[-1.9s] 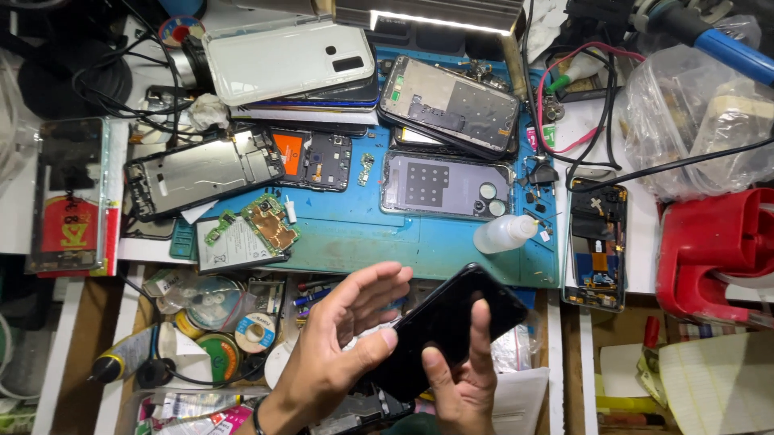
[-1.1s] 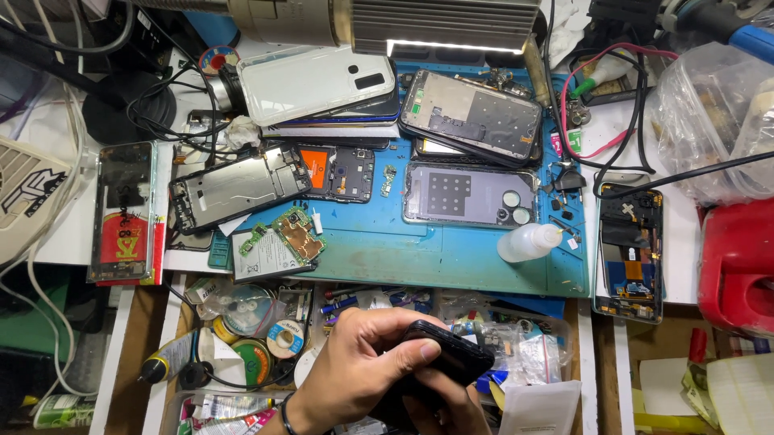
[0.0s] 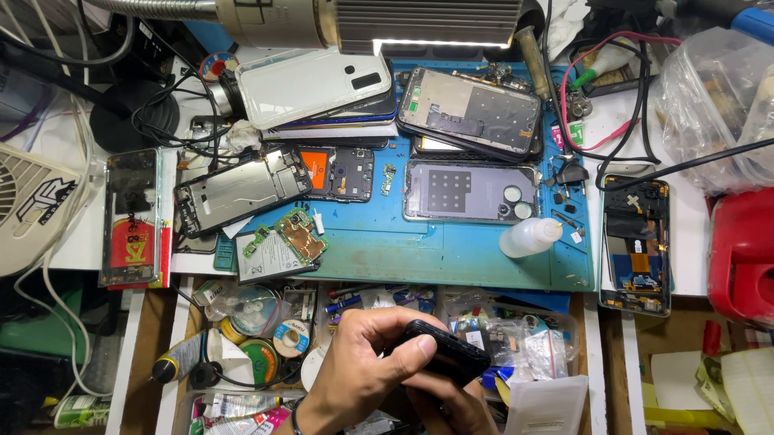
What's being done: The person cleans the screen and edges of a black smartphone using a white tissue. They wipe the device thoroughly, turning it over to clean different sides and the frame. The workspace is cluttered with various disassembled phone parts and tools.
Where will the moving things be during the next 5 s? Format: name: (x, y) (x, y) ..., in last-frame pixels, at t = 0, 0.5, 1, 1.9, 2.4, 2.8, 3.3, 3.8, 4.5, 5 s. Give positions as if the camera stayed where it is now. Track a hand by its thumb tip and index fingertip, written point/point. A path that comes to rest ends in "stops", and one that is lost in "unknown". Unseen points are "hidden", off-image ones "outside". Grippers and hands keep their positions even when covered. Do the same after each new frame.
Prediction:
black smartphone: (435, 362) (435, 363) (432, 362) (427, 366) (437, 370) (419, 380) (416, 382) (412, 373) (429, 376) (425, 376)
left hand: (433, 342)/(445, 338) (432, 338)/(442, 340) (427, 337)/(438, 337) (420, 341)/(428, 339) (427, 361)/(442, 332) (337, 317)/(355, 241) (270, 293)/(293, 333) (363, 325)/(365, 342) (362, 322)/(379, 328) (408, 363)/(409, 317)
right hand: (414, 392)/(400, 373) (413, 394)/(404, 377) (409, 396)/(401, 374) (405, 396)/(393, 374) (412, 399)/(401, 377) (407, 399)/(401, 380) (405, 405)/(397, 382) (411, 390)/(397, 363) (436, 382)/(419, 349) (422, 398)/(407, 382)

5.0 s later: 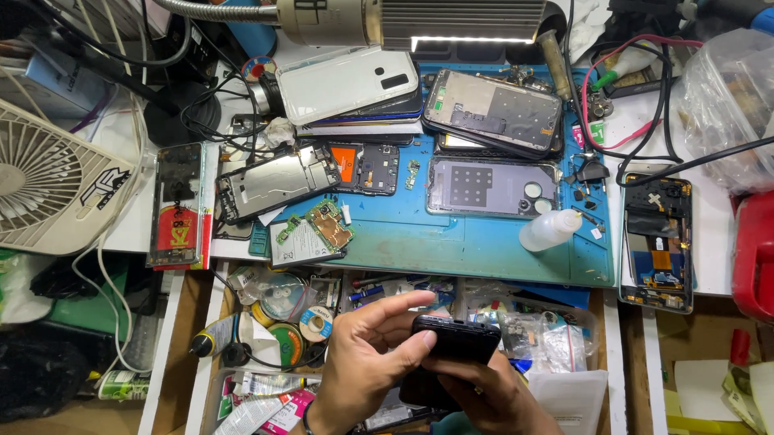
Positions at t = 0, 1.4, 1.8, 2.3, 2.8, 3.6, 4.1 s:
black smartphone: (447, 354) (532, 379) (486, 341) (462, 361) (474, 369) (459, 374) (462, 375)
crumpled white tissue: (412, 312) (412, 312) (417, 324) (405, 316) (388, 304) stops
left hand: (432, 339)/(433, 298) (422, 256)/(434, 247) (422, 341)/(410, 336) (401, 255)/(417, 226) (421, 371)/(442, 332) (403, 379)/(406, 336) (396, 369)/(428, 343)
right hand: (444, 378)/(430, 360) (546, 385)/(541, 305) (487, 351)/(482, 293) (462, 376)/(443, 333) (471, 398)/(448, 355) (463, 399)/(434, 359) (460, 403)/(435, 372)

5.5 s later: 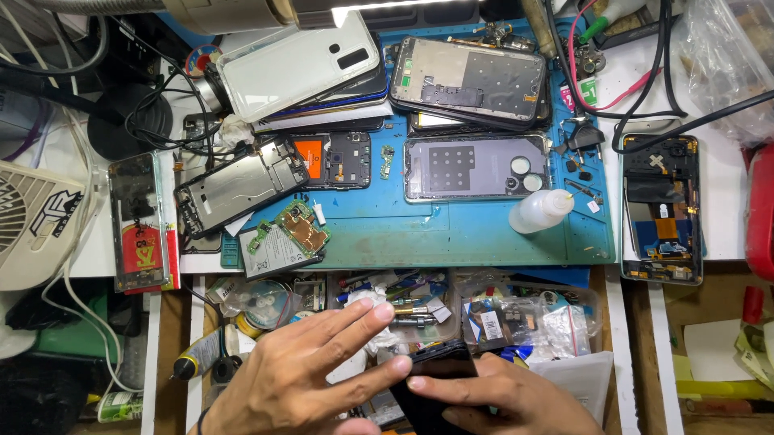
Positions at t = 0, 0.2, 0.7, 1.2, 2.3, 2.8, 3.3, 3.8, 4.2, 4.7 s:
black smartphone: (440, 387) (439, 388) (448, 382) (447, 392) (440, 377) (440, 376) (436, 376) (455, 357) (447, 358) (443, 338)
left hand: (375, 434)/(407, 365) (419, 426)/(452, 347) (325, 363)/(317, 353) (331, 345)/(328, 353) (405, 362)/(415, 351) (395, 359)/(425, 336) (440, 349)/(406, 355) (390, 355)/(419, 307) (414, 362)/(429, 328) (411, 334)/(408, 277)
right hand: (449, 413)/(413, 386) (438, 420)/(402, 392) (467, 411)/(434, 371) (461, 417)/(425, 384) (444, 400)/(414, 382) (449, 395)/(417, 373) (437, 403)/(405, 377) (440, 380)/(426, 368) (436, 374)/(422, 360) (435, 347)/(409, 331)

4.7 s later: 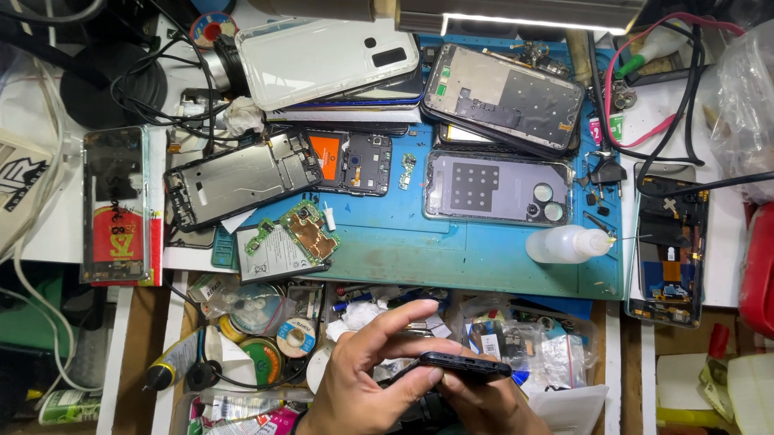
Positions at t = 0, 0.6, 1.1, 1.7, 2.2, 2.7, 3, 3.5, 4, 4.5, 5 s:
black smartphone: (462, 370) (445, 359) (438, 369) (441, 384) (436, 409) (434, 421) (435, 428) (446, 421) outside (451, 433) outside
left hand: (437, 369)/(436, 306) (419, 350)/(406, 284) (400, 351)/(427, 337) (434, 372)/(418, 373) (424, 390)/(411, 388) (406, 398)/(415, 386) (453, 396)/(411, 402) (405, 334)/(376, 383) outside/(457, 407) (451, 415)/(479, 327) (352, 394)/(365, 404)
right hand: (446, 374)/(416, 353) (439, 384)/(432, 339) (424, 389)/(423, 370) (420, 394)/(403, 382) outside/(405, 413) outside/(409, 416) outside/(402, 421) outside/(424, 415) outside outside/(420, 426) outside/(418, 428)

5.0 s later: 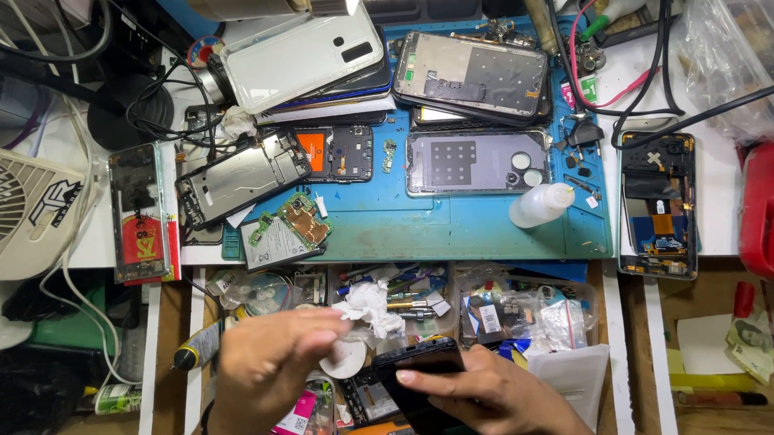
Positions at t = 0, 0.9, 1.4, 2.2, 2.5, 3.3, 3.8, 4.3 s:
black smartphone: (426, 384) (422, 387) (425, 379) (417, 388) (415, 387) (413, 388) (420, 379) (418, 370)
left hand: (322, 336)/(342, 352) (379, 293)/(378, 284) (386, 386)/(401, 351) (410, 311)/(416, 273) (384, 322)/(406, 292) (392, 252)/(380, 291) (374, 312)/(364, 330) (377, 331)/(380, 329)
right hand: (434, 399)/(399, 377) (428, 405)/(391, 387) (427, 394)/(397, 377) (423, 410)/(386, 392) (423, 408)/(386, 387) (423, 411)/(386, 393) (423, 398)/(398, 381) (423, 387)/(397, 377)

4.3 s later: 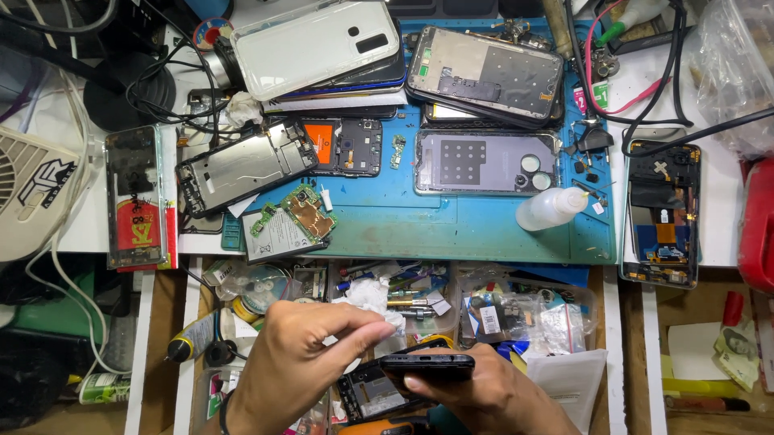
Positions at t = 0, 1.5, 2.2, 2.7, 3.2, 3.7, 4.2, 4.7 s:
black smartphone: (426, 372) (430, 361) (444, 341) (439, 327) (441, 329) (444, 341) (435, 363) (434, 365)
left hand: (390, 332)/(392, 330) (439, 341)/(420, 251) (419, 330)/(371, 242) (438, 328)/(361, 252) (470, 345)/(375, 264) (426, 341)/(368, 270) (413, 363)/(400, 337) (415, 356)/(451, 336)
right hand: (429, 389)/(405, 378) (447, 391)/(407, 367) (447, 371)/(443, 344) (457, 373)/(458, 322) (469, 368)/(459, 313) (447, 370)/(451, 325) (428, 384)/(422, 356) (424, 387)/(411, 368)

